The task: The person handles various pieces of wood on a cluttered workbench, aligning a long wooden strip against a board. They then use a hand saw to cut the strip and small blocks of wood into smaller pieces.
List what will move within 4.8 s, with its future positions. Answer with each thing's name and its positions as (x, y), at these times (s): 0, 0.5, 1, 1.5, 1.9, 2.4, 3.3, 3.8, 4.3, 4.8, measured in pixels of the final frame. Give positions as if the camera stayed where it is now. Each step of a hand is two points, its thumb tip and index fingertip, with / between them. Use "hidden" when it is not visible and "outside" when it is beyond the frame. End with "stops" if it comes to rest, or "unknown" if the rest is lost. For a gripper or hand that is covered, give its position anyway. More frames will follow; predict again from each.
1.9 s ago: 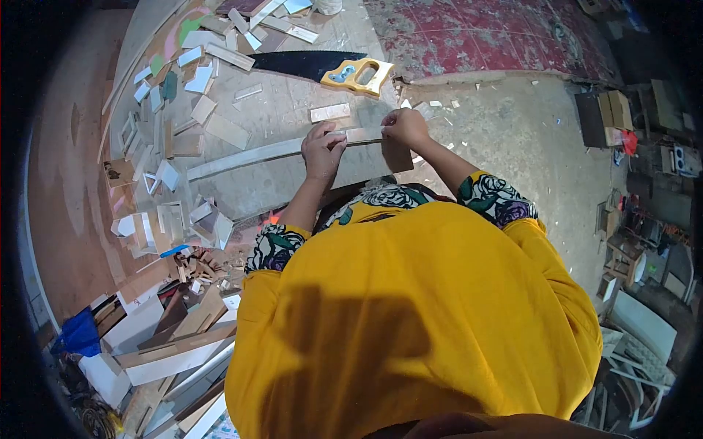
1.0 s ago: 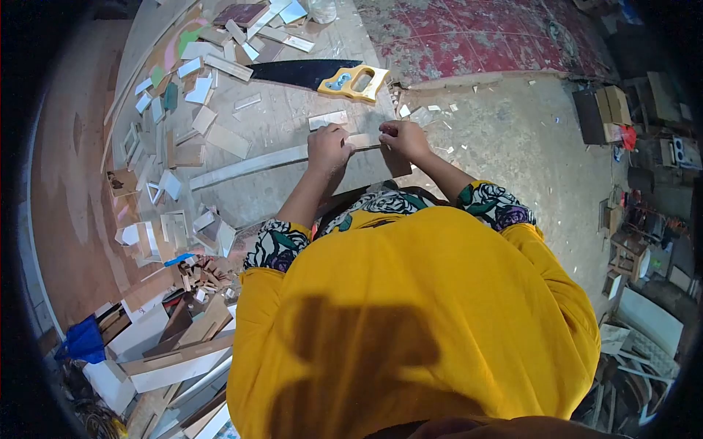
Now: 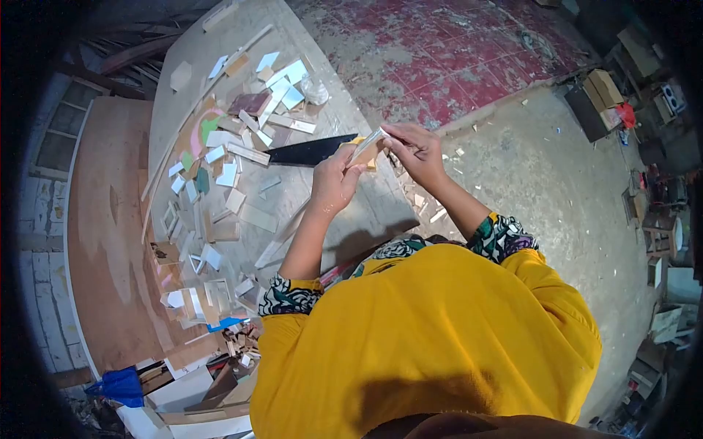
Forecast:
long pale wooden strip: (301, 216) (334, 166) (349, 153) (332, 109) (404, 155) (375, 130) (405, 138) (445, 142) (439, 147) (438, 148)
small wooden block: (367, 149) (367, 131) (264, 53) (271, 89) (280, 100) (320, 116) (355, 142) (358, 168) (356, 188) (358, 195)
left hand: (361, 167)/(358, 154) (364, 152)/(366, 136) (286, 63)/(289, 55) (288, 93)/(282, 86) (301, 106)/(295, 100) (323, 115)/(302, 94) (311, 147)/(340, 120) (321, 178)/(339, 153) (322, 204)/(339, 178) (325, 210)/(341, 183)
right hand: (388, 140)/(386, 125) (386, 128)/(384, 105) (327, 93)/(323, 48) (302, 120)/(307, 83) (310, 122)/(318, 96) (345, 137)/(346, 110) (382, 154)/(377, 130) (388, 173)/(380, 152) (387, 185)/(375, 165) (388, 192)/(377, 172)

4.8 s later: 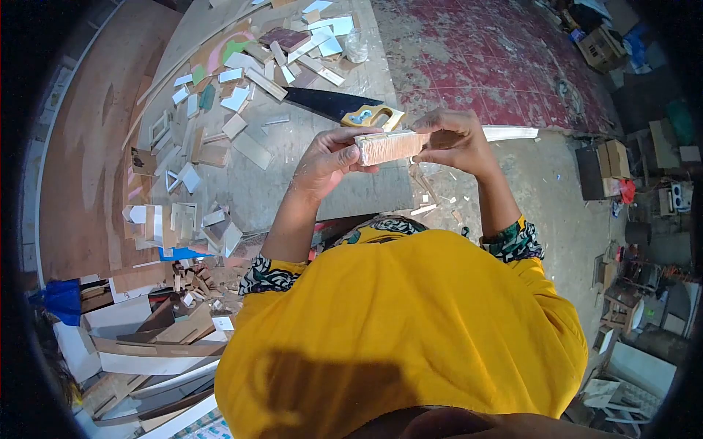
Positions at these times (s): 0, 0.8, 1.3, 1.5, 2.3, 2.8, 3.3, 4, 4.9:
long pale wooden strip: (483, 134) (483, 141) (466, 156) (443, 177) (371, 191) (373, 189) (376, 189) (371, 191) (379, 189)
small wooden block: (390, 148) (398, 145) (375, 159) (354, 182) (302, 204) (305, 203) (306, 201) (300, 204) (315, 198)
left hand: (355, 149)/(375, 132) (365, 141)/(382, 129) (347, 159)/(354, 150) (335, 184)/(338, 179) (285, 208)/(289, 203) (291, 204)/(287, 195) (291, 204)/(289, 196) (290, 206)/(288, 199) (308, 208)/(306, 206)
right hand: (418, 158)/(415, 134) (423, 157)/(421, 134) (404, 167)/(401, 150) (376, 189)/(374, 174) (321, 205)/(323, 202) (323, 206)/(319, 198) (336, 197)/(338, 178) (314, 205)/(329, 204) (316, 205)/(330, 203)

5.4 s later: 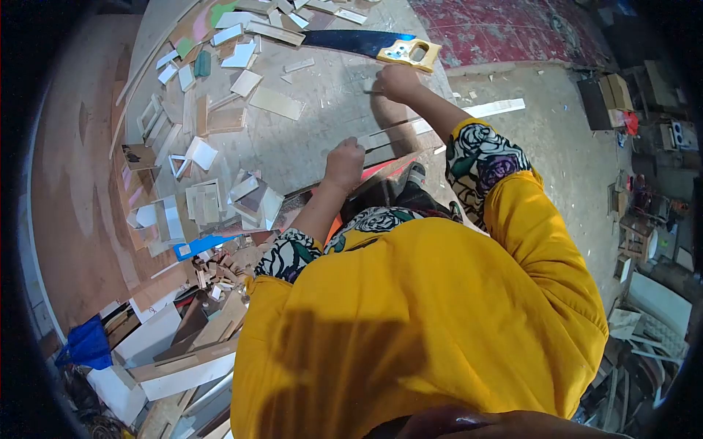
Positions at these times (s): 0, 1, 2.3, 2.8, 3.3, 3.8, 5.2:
small wooden block: (376, 86) (299, 68) stops
hand saw with yellow handle: (373, 45) (375, 46) (393, 166) (385, 179) (385, 176) (414, 210) (394, 199)
left hand: (356, 157)/(356, 156) (364, 153)/(359, 149) (360, 149)/(360, 147) (357, 151)/(358, 147) (357, 147)/(359, 143) stops
right hand: (379, 87)/(379, 82) (424, 65)/(416, 53) (412, 224)/(421, 228) (397, 230)/(406, 231) (392, 231)/(396, 227) (423, 270)/(424, 271) (404, 260)/(409, 259)

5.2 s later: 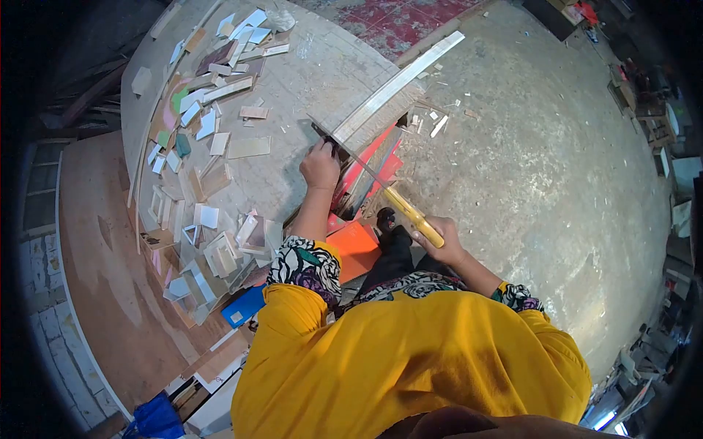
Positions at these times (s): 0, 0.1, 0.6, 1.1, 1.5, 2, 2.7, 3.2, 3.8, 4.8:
hand saw with yellow handle: (375, 178) (380, 174) (380, 176) (377, 175) (378, 176) (377, 176) (389, 171) (371, 177) (382, 172) (364, 166)
right hand: (413, 235)/(420, 233) (419, 230)/(421, 229) (417, 230)/(424, 230) (410, 236)/(416, 230) (416, 228)/(420, 226) (412, 235)/(418, 231) (442, 200)/(442, 211) (406, 237)/(413, 231) (423, 218)/(426, 222) (397, 218)/(404, 219)

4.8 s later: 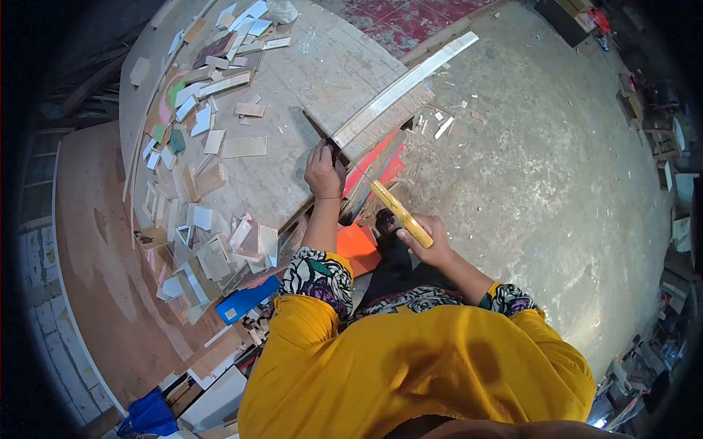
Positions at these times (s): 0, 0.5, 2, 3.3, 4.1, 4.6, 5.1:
hand saw with yellow handle: (366, 176) (357, 165) (380, 172) (354, 158) (382, 186) (371, 189) (341, 146)
right hand: (399, 234)/(406, 234) (393, 226)/(399, 220) (421, 223)/(426, 226) (385, 214)/(391, 211) (415, 242)/(421, 242) (401, 248)/(407, 245) (372, 200)/(377, 201)

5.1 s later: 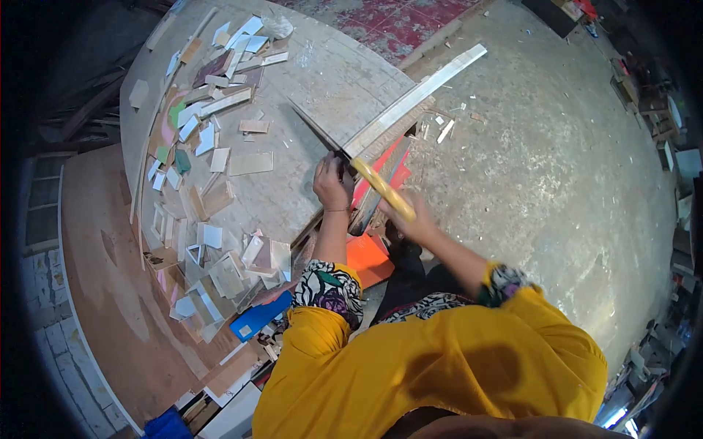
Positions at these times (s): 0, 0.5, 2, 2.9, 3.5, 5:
long pale wooden strip: (404, 104) (395, 101) (398, 106) (390, 101) (401, 108) (397, 104)
hand saw with yellow handle: (348, 157) (344, 154) (362, 170) (375, 188) (380, 195) (380, 199)
left hand: (342, 169)/(339, 162) (342, 169)/(337, 160) (337, 166)/(330, 151) (337, 163)/(330, 151) (340, 166)/(333, 153) (336, 166)/(330, 156)
right hand: (383, 208)/(388, 208) (383, 209)/(389, 208) (395, 220)/(400, 220) (413, 241)/(416, 237) (412, 250)/(414, 243) (418, 261)/(424, 258)

